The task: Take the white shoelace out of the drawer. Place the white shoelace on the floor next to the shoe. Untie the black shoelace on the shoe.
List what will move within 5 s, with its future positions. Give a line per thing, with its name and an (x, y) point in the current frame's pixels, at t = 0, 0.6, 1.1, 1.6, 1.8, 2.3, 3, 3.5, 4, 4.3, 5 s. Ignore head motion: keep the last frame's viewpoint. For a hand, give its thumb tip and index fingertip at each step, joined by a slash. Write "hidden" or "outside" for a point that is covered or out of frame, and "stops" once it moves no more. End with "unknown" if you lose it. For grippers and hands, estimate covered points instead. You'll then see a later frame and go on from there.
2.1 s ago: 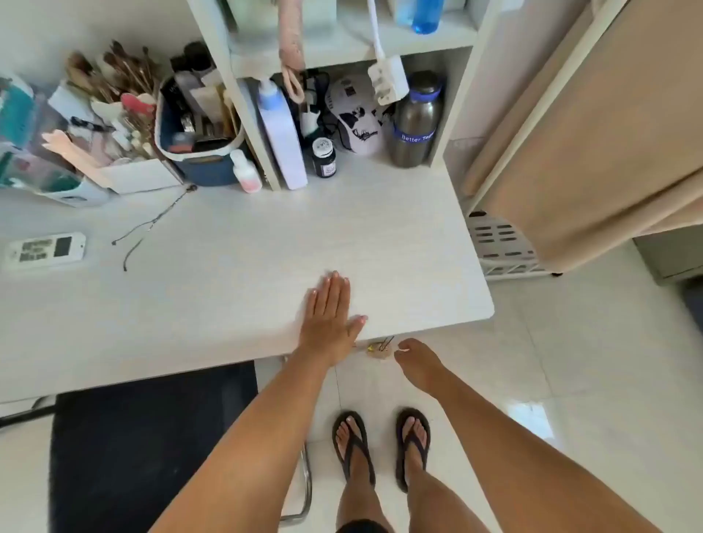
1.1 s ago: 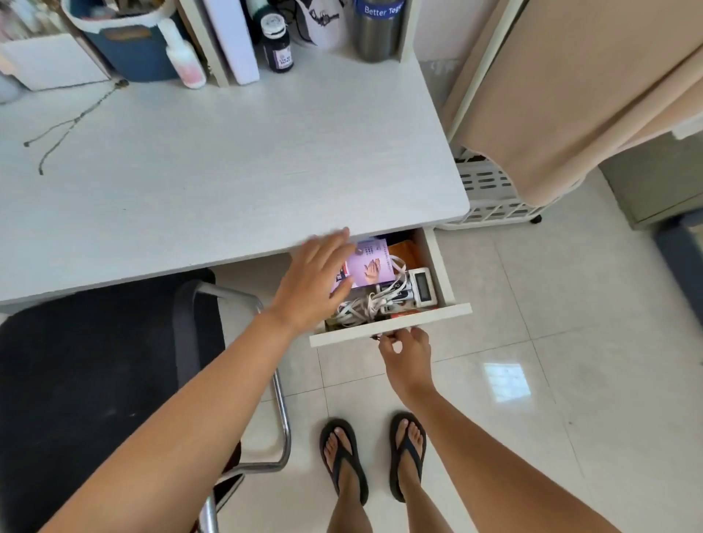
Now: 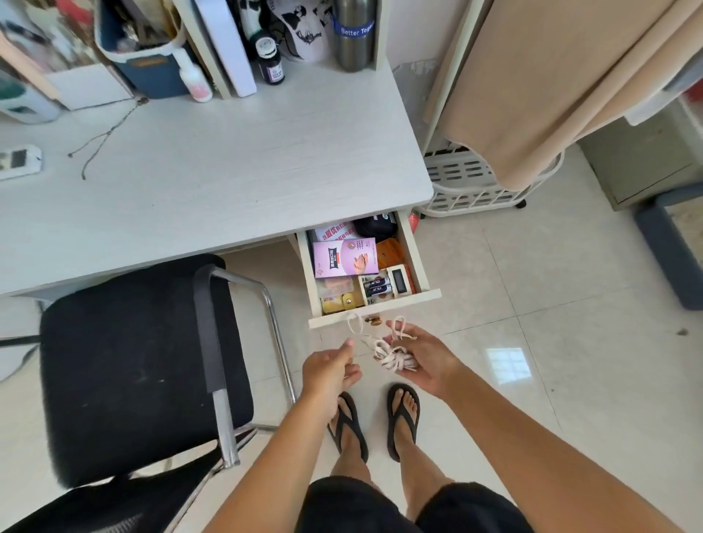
white desk drawer: (365, 275) (357, 226) (358, 233) (359, 241) (359, 241) hidden hidden hidden hidden hidden hidden
white shoelace bundle: (391, 352) (380, 270) (352, 253) (318, 399) outside hidden outside outside outside outside outside
left hand: (352, 342)/(351, 348) (322, 248)/(325, 242) (336, 224)/(339, 228) (329, 427)/(330, 420) outside unknown
right hand: (397, 335)/(388, 329) (373, 257)/(378, 233) (347, 241)/(340, 239) (320, 435)/(286, 419) outside unknown

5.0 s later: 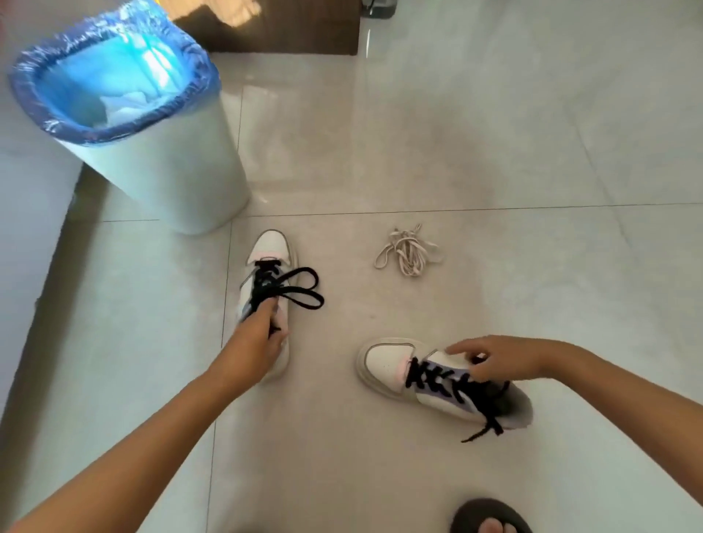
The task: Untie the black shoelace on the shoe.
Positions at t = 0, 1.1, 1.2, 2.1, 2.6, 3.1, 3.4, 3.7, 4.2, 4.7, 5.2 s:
white sneaker: (267, 299) (263, 336) (268, 334) (272, 333) (270, 338) (277, 346) (283, 350) (282, 352) (278, 355) (277, 358) (272, 359)
white sneaker: (444, 384) (353, 308) stops
black shoelace: (280, 288) (267, 314) (266, 314) (263, 313) (267, 308) (273, 313) (271, 315) (265, 319) (269, 315) stops
left hand: (282, 329)/(282, 308) (240, 309)/(242, 315) (230, 291)/(231, 295) (217, 292)/(216, 301) (222, 320)/(225, 312) (56, 327)/(52, 330) (13, 286)/(15, 283) (191, 283)/(194, 293) (285, 338)/(285, 335) (265, 328)/(270, 332) (284, 344)/(279, 332)
right hand: (470, 384)/(440, 352) (273, 320)/(288, 287) (270, 344)/(290, 296) (285, 332)/(292, 315) (285, 329)/(280, 315) (299, 335)/(290, 326) (304, 340)/(296, 332) (300, 340)/(294, 331) (300, 339)/(295, 324) (294, 340)/(288, 336) (301, 332)/(298, 323)

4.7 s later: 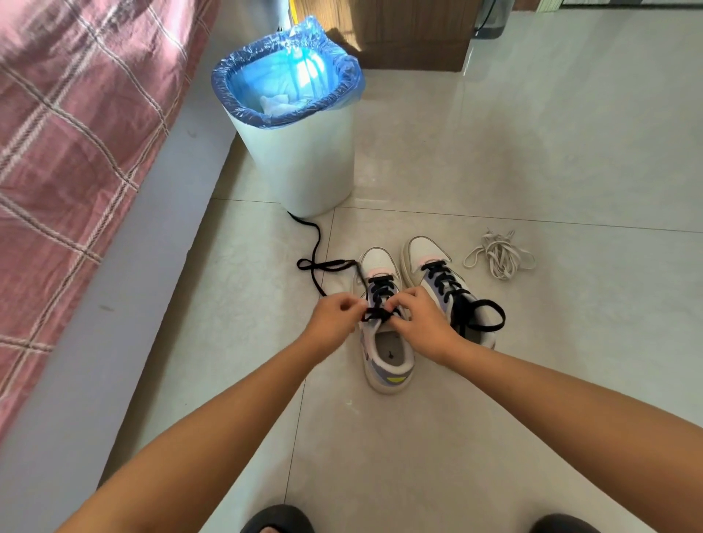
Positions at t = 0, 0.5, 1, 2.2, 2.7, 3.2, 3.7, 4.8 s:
white sneaker: (383, 320) (381, 319) (380, 322) (372, 320) (374, 312) (374, 312) (374, 312) (363, 344)
black shoelace: (368, 295) (369, 292) (368, 292) (364, 291) (362, 294) (373, 287) (380, 288) (364, 316)
left hand: (365, 299)/(366, 305) (379, 317)/(375, 306) (374, 319)/(377, 313) (371, 306)/(369, 299) (317, 300)/(313, 288) (262, 325)/(267, 327) (304, 301)/(295, 302) (356, 342)/(342, 331)
right hand: (387, 316)/(382, 311) (395, 309)/(391, 301) (391, 317)/(388, 312) (385, 301)/(384, 300) (400, 300)/(393, 294) (482, 239)/(484, 243) (458, 255)/(462, 256) (384, 342)/(394, 331)

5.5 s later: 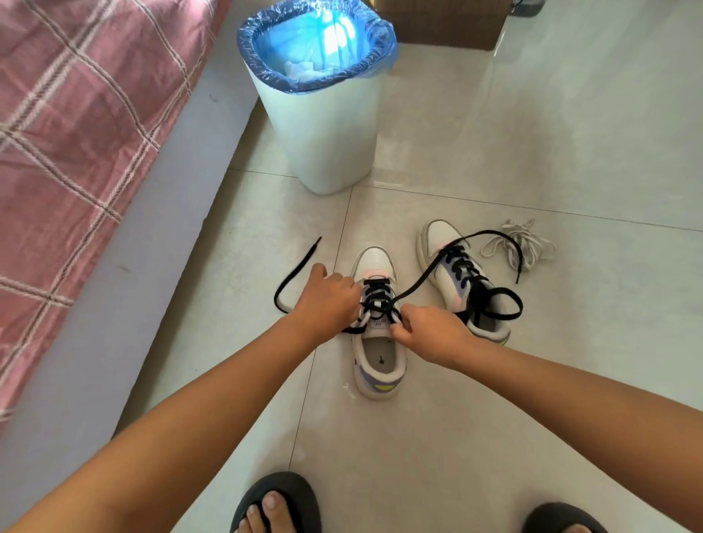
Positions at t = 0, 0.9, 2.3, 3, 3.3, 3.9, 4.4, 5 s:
white sneaker: (378, 322) (384, 318) (389, 316) (388, 316) (392, 318) (381, 318) (371, 313) (368, 306)
black shoelace: (380, 297) (383, 296) (385, 295) (387, 294) (390, 294) (387, 294) (379, 289) (374, 282)
left hand: (347, 304)/(342, 303) (358, 286)/(354, 313) (279, 274)/(281, 267) (316, 277)/(310, 285) (297, 287)/(284, 295) (356, 323)/(348, 328) (325, 335)/(338, 324) (327, 333)/(338, 320)
right hand: (391, 320)/(408, 324) (401, 315)/(415, 322) (406, 318)/(420, 323) (406, 317)/(418, 322) (402, 319)/(419, 327) (407, 306)/(410, 306) (422, 286)/(422, 284) (444, 243)/(447, 250)

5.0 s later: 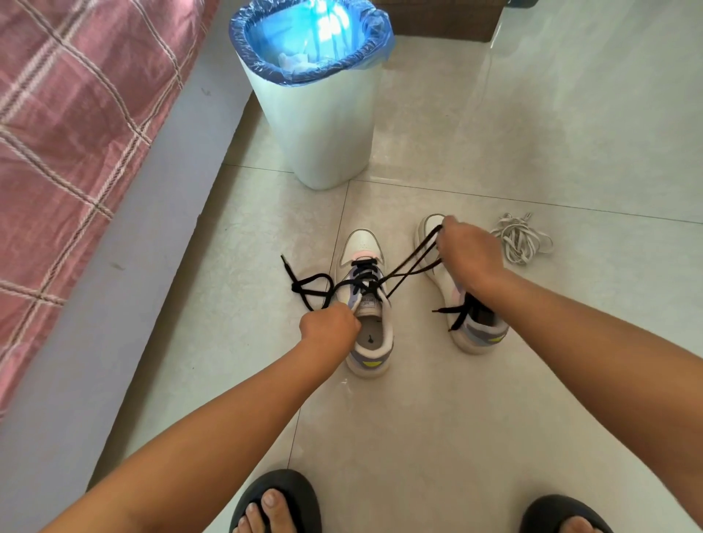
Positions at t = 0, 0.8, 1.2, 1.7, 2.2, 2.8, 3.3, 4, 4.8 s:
white sneaker: (366, 302) (367, 307) (367, 306) (375, 314) (375, 313) (375, 314) (376, 313) stops
black shoelace: (371, 278) (374, 280) (371, 280) (378, 286) (379, 287) (379, 287) (379, 285) (368, 286) (355, 288)
left hand: (325, 329)/(336, 317) (323, 335)/(340, 320) (363, 296)/(351, 282) (371, 297)/(351, 311) (368, 295)/(359, 302) (366, 292)/(356, 301) (364, 290)/(357, 304) (315, 275)/(310, 278) (297, 290)/(291, 302)
right hand: (442, 237)/(445, 244) (488, 190)/(497, 198) (375, 298)/(385, 281) (384, 296)/(395, 301) (380, 296)/(396, 304) (384, 318)/(395, 307) (387, 315)/(397, 308) (394, 315)/(403, 308) (393, 315)/(402, 308)

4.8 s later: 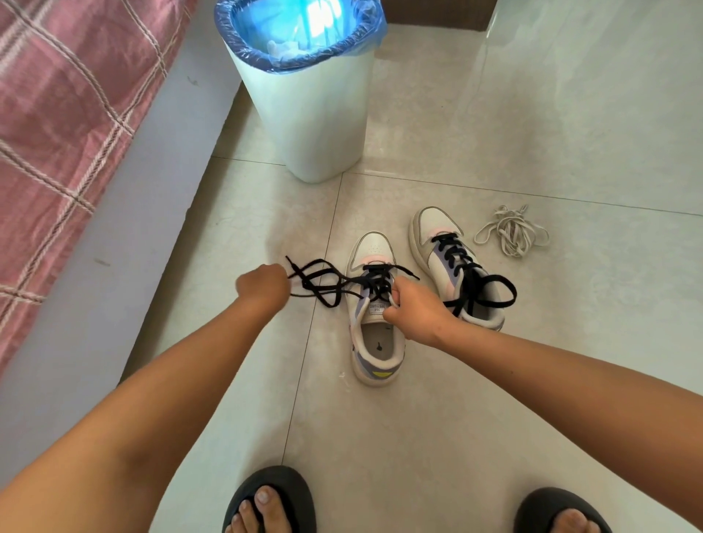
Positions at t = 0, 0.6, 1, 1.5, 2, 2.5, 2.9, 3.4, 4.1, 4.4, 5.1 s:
white sneaker: (376, 308) (376, 308) (378, 308) (371, 310) (363, 312) (362, 305) (363, 306) (359, 307) (356, 308) (354, 307) (367, 309)
left hand: (290, 285)/(284, 298) (264, 289)/(270, 290) (317, 277)/(301, 297) (332, 328)/(344, 322) (323, 337)/(337, 324) (321, 338)/(338, 327) (320, 336)/(338, 324) (317, 337)/(336, 323) (312, 337)/(331, 327) (344, 305)/(331, 303) (336, 311)/(347, 299)
right hand: (388, 310)/(397, 303) (390, 309)/(397, 303) (387, 292)/(399, 297) (383, 287)/(390, 294) (375, 291)/(384, 305) (400, 270)/(402, 274) (389, 276)/(393, 289) (392, 265)/(394, 281) (432, 201)/(433, 217) (359, 303)/(376, 288) (392, 304)/(377, 285)

